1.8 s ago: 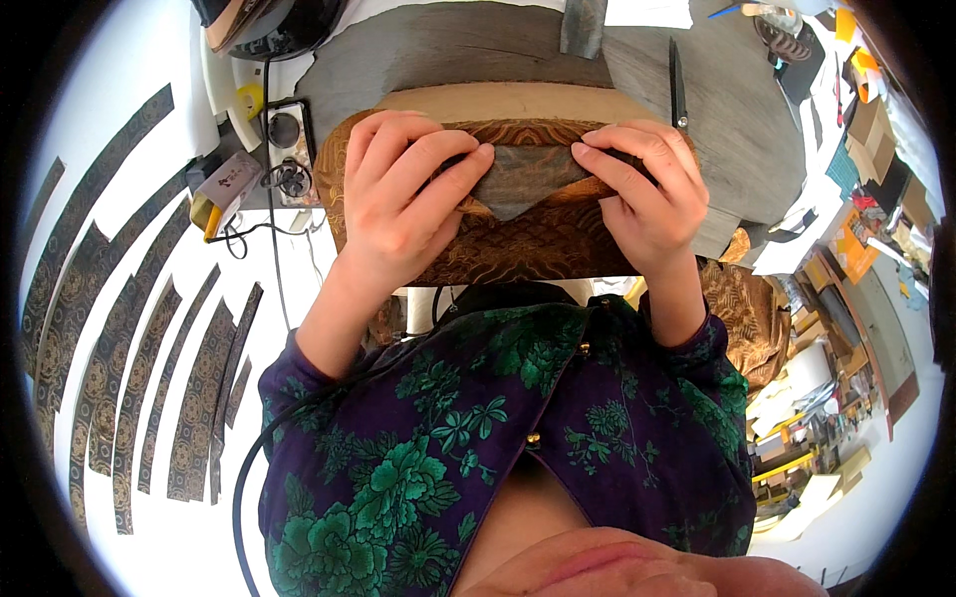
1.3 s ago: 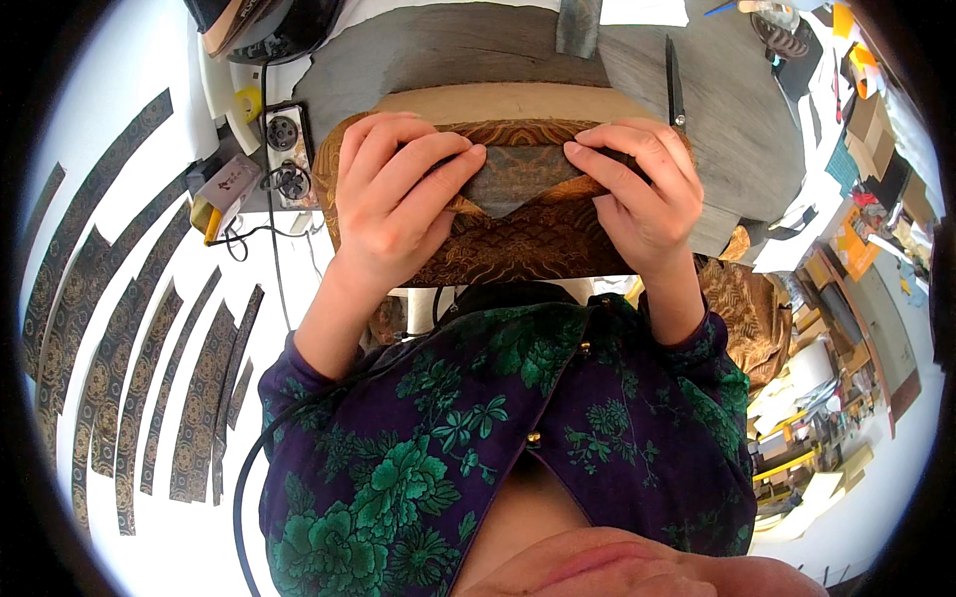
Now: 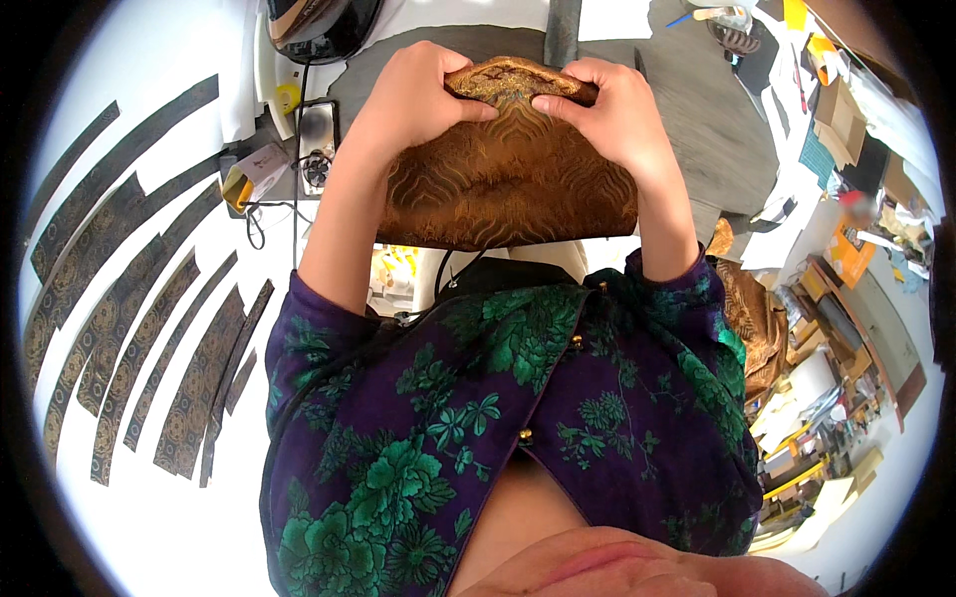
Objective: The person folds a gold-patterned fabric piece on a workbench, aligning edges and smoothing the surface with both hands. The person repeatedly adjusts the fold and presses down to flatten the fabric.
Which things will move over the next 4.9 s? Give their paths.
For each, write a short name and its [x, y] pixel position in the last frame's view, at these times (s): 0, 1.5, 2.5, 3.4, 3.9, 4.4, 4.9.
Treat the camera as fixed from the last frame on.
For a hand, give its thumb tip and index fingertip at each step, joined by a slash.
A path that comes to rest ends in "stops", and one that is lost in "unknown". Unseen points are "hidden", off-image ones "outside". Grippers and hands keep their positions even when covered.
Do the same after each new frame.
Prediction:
gold-patterned fabric piece: [508, 167] [509, 161] [503, 154] [519, 143] [518, 135] stops
left hand: [484, 113]/[465, 95] [494, 162]/[507, 118] [496, 159]/[502, 117] [497, 162]/[507, 114] [497, 161]/[507, 112] [499, 162]/[509, 113] [489, 152]/[493, 113]
right hand: [534, 104]/[557, 88] [535, 128]/[525, 105] [537, 139]/[519, 117] [597, 120]/[628, 123] [589, 100]/[624, 88] [594, 105]/[620, 88] [599, 101]/[620, 87]

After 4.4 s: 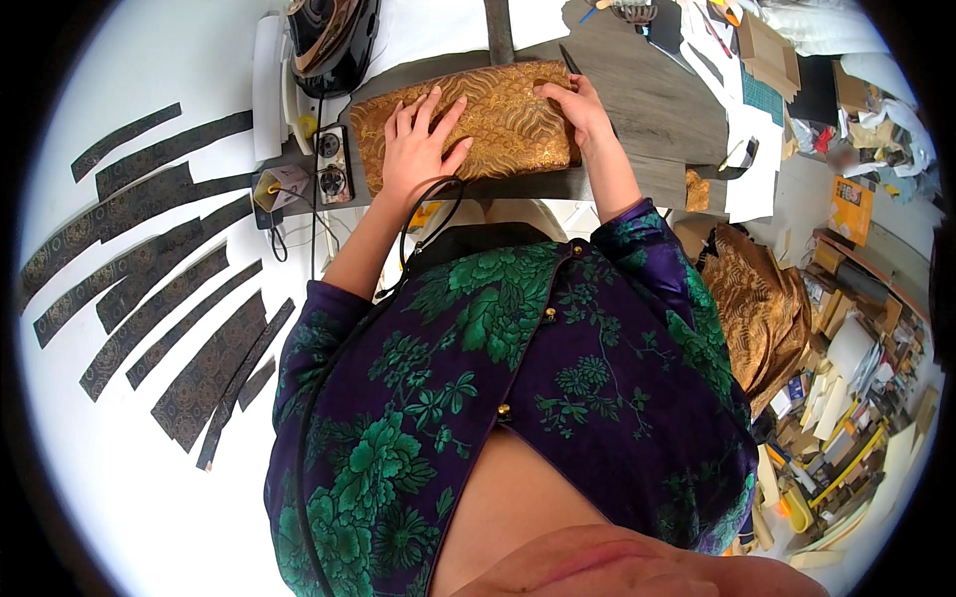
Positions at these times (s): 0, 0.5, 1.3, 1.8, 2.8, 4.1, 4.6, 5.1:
left hand: [467, 141]/[465, 99] [457, 131]/[454, 101] [405, 115]/[374, 110] [406, 115]/[385, 106] [404, 116]/[376, 109] [424, 134]/[423, 107] [465, 133]/[447, 98] [490, 146]/[465, 101]
right hand: [533, 89]/[556, 78] [535, 85]/[557, 78] [539, 86]/[552, 78] [539, 87]/[553, 78] [536, 89]/[562, 80] [535, 90]/[547, 82] [533, 89]/[547, 81] [533, 57]/[535, 50]

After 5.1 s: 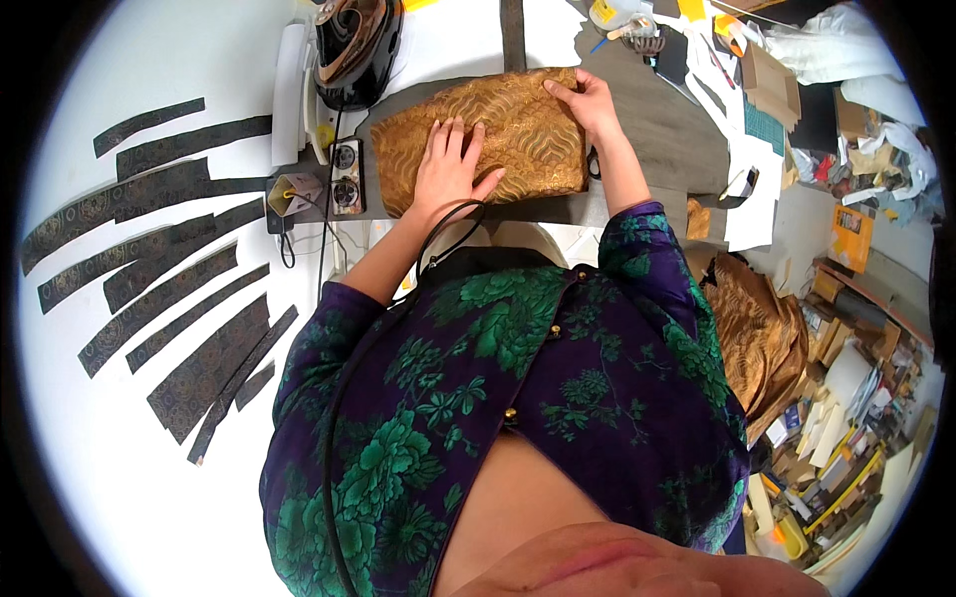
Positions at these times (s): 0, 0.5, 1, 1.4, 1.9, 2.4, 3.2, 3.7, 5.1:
gold-patterned fabric piece: [490, 140] [489, 142] [488, 141] [484, 146] [485, 150] [485, 171] stops
cardboard lid with gold fabric rim: hidden hidden hidden [482, 84] [466, 82] [461, 14] [495, 17] stops
left hand: [500, 169]/[478, 123] [506, 179]/[479, 124] [513, 188]/[479, 128] [518, 205]/[478, 136] [520, 219]/[482, 148] [517, 216]/[479, 146] [517, 207]/[480, 135] [516, 214]/[481, 143] [520, 213]/[492, 148]
right hand: [544, 85]/[545, 77] [493, 95]/[488, 86] [506, 97]/[496, 93] [488, 99]/[488, 86] [521, 96]/[504, 75] [496, 36]/[491, 22] [498, 131]/[493, 128] [494, 131]/[486, 125] [463, 127]/[462, 122]

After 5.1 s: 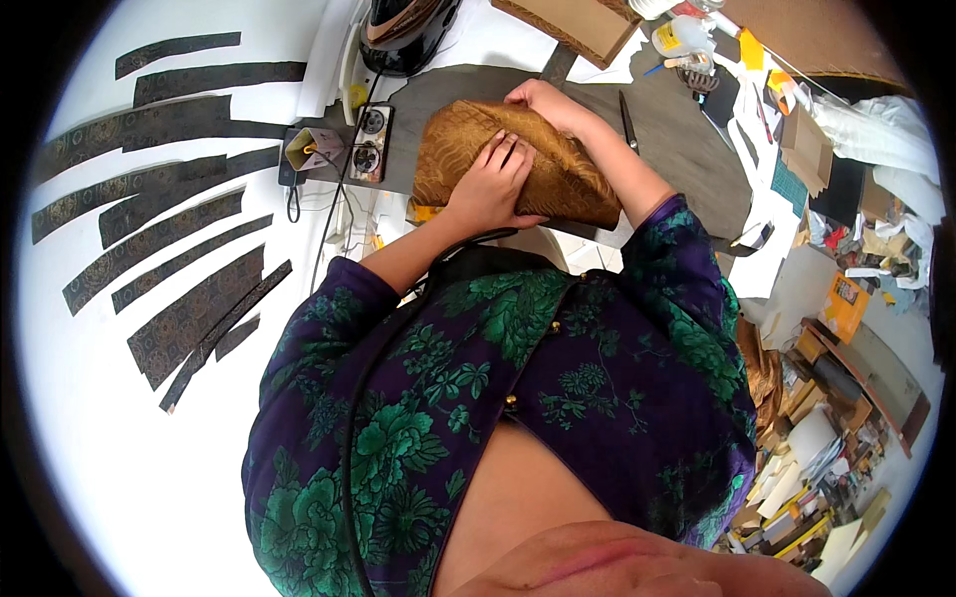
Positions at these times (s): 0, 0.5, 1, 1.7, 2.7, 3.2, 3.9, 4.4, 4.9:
plain cardboard box: hidden hidden hidden [594, 151] hidden hidden [488, 88] [488, 84] hidden
right hand: [504, 118]/[504, 113] [504, 117]/[507, 111] [502, 108]/[507, 103] [479, 83]/[453, 72] [530, 123]/[525, 115] [526, 111]/[528, 107] [524, 105]/[527, 103] [527, 99]/[524, 94] [517, 91]/[519, 92]

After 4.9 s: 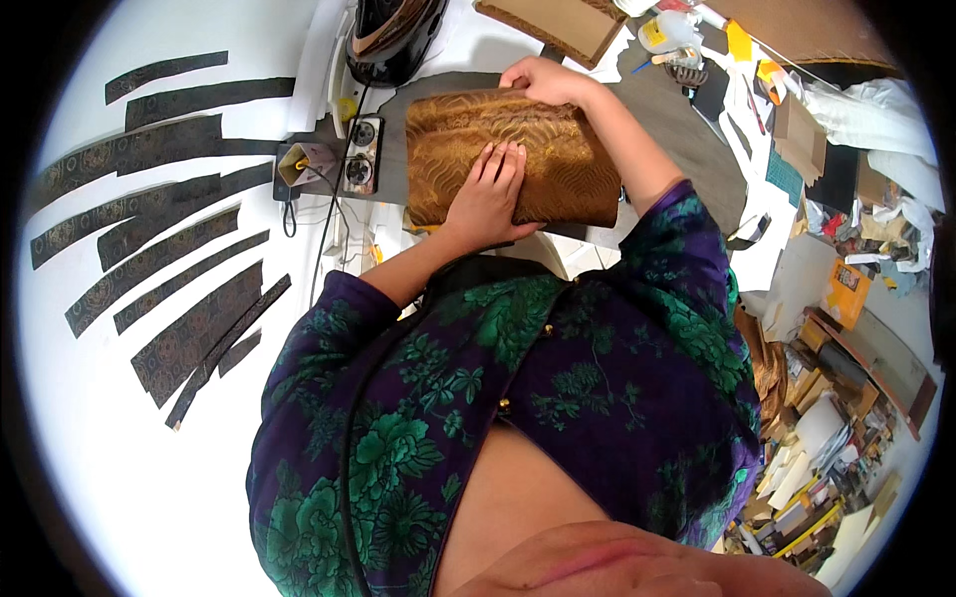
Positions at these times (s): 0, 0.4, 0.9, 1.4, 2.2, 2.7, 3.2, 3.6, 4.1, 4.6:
plain cardboard box: hidden hidden hidden [568, 94] [569, 102] [571, 103] [518, 91] [512, 85] [517, 84] [546, 65]
right hand: [505, 96]/[508, 97] [509, 96]/[508, 95] [507, 96]/[507, 94] [571, 68]/[583, 69] [586, 111]/[583, 114] [563, 96]/[571, 92] [483, 86]/[493, 88] [473, 79]/[485, 76] [509, 73]/[519, 74] [567, 44]/[573, 49]

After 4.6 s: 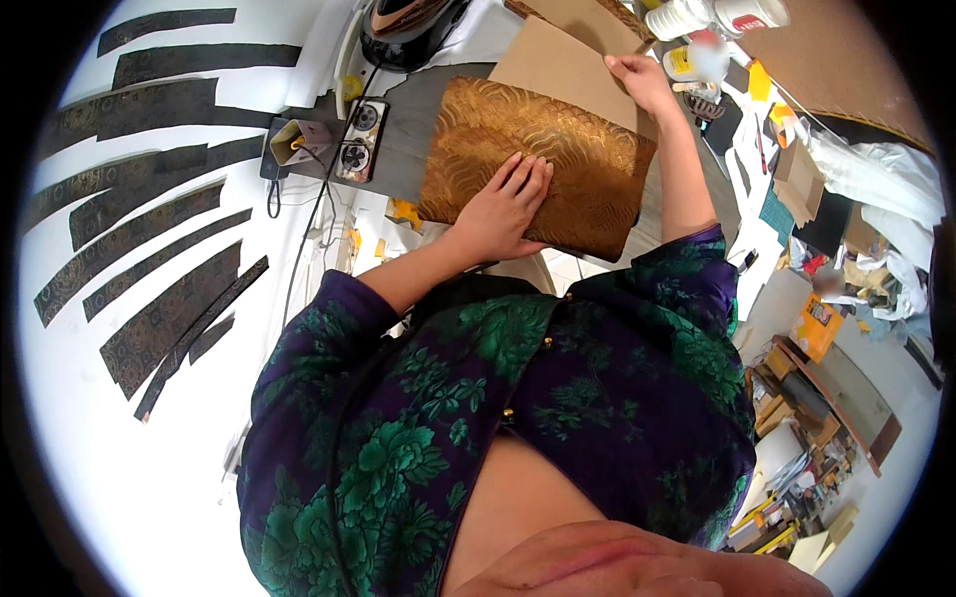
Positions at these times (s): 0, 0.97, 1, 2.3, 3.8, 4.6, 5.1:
gold-patterned fabric piece: [535, 164] [534, 194] [532, 193] [530, 196] [529, 190] [526, 199] [525, 197]
cardboard lid with gold fabric rim: [595, 18] [595, 18] [595, 18] [548, 131] [552, 147] stops
plain cardboard box: [568, 75] [707, 206] [704, 203] [713, 209] stops
left hand: [540, 246]/[545, 168] [532, 240]/[541, 162] [531, 240]/[539, 161] [534, 239]/[541, 161] [483, 140]/[448, 101] [463, 137]/[454, 109] [463, 132]/[452, 135]
right hand: [593, 57]/[596, 62] [748, 216]/[746, 219] [748, 215]/[748, 218] [617, 147]/[622, 135] [612, 162]/[627, 165] [615, 169]/[627, 159] [617, 168]/[611, 177]

